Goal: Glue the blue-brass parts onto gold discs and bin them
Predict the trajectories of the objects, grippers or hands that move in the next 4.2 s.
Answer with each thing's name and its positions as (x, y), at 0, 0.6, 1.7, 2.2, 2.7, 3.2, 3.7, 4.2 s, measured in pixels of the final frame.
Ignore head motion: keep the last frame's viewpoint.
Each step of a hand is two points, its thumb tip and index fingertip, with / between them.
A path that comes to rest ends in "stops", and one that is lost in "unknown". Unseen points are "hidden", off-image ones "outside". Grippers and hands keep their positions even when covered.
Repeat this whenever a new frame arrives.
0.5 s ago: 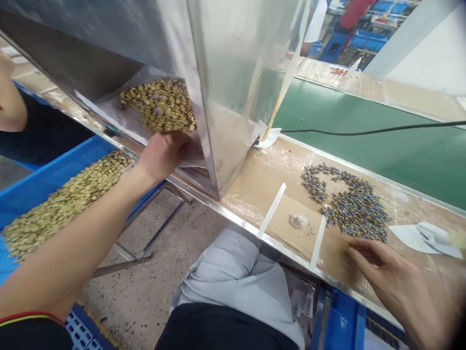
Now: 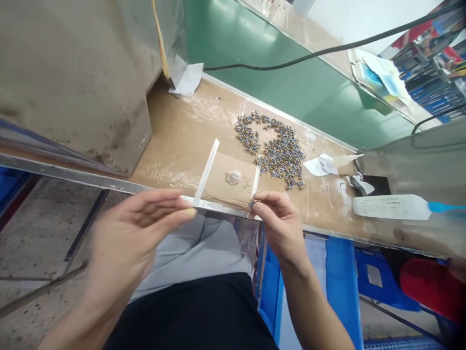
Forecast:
small gold disc: (192, 211) (224, 204) (233, 214) (213, 193) stops
small blue-brass part: (253, 203) (234, 204) (249, 197) (243, 175) stops
left hand: (186, 211)/(170, 193) (231, 207)/(219, 195) (235, 217)/(233, 207) (217, 194)/(214, 188) stops
right hand: (253, 204)/(255, 198) (237, 206)/(240, 201) (252, 199)/(252, 196) (250, 173)/(244, 173) stops

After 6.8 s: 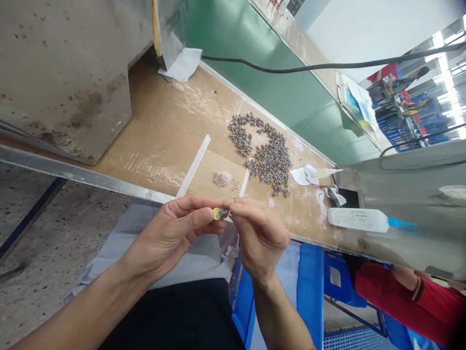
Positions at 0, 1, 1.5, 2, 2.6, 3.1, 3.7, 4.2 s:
small gold disc: (216, 213) (223, 211) (230, 213) (233, 214) (231, 217) (236, 222) (246, 219) (273, 232)
small blue-brass part: (225, 213) (231, 212) (236, 215) (236, 218) (234, 225) (239, 233) (241, 224) (268, 228)
left hand: (217, 211)/(218, 206) (228, 209)/(224, 205) (233, 220)/(234, 211) (232, 218)/(241, 208) (223, 220)/(234, 199) (226, 225)/(244, 211) (248, 224)/(241, 205) (271, 233)/(263, 225)
right hand: (233, 211)/(230, 210) (239, 217)/(240, 212) (242, 228)/(246, 217) unknown

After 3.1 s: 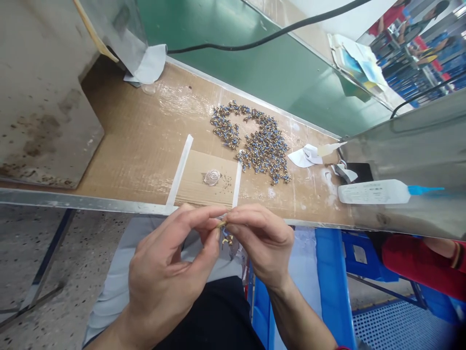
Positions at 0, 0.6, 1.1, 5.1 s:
small gold disc: (221, 225) (233, 219) (266, 228) hidden
small blue-brass part: (226, 235) (228, 225) (259, 224) hidden
left hand: (214, 228)/(227, 211) (236, 223)/(229, 204) (265, 228)/(255, 221) unknown
right hand: (226, 225)/(227, 221) (244, 225)/(243, 216) (271, 232)/(272, 224) (296, 221)/(298, 222)

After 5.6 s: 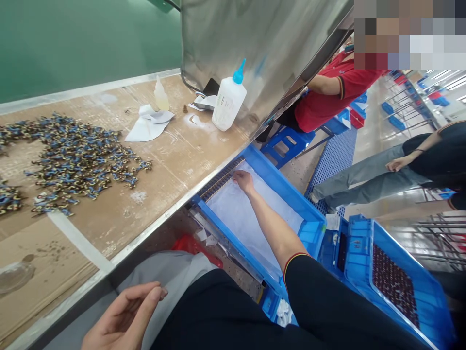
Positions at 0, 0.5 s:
right hand: (230, 174)/(233, 172) (237, 167)/(236, 168)

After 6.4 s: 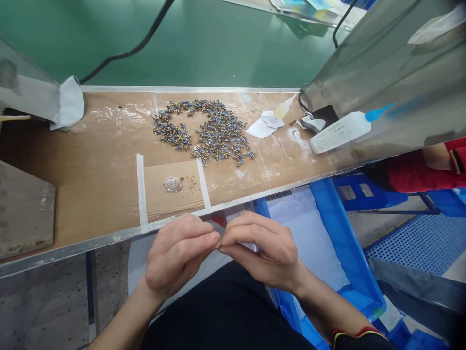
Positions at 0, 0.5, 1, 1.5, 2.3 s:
left hand: (216, 239)/(223, 240) (240, 242)/(245, 236) (248, 232)/(248, 228) (245, 234)/(255, 229) (247, 229)/(256, 223)
right hand: (221, 247)/(222, 247) (237, 245)/(245, 248) (248, 237)/(255, 233) (251, 232)/(257, 237) (251, 229)/(258, 229)

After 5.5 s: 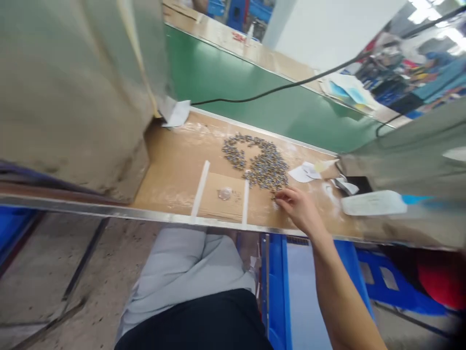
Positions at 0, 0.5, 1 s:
right hand: (276, 198)/(272, 199) (275, 199)/(269, 197) (267, 199)/(262, 193)

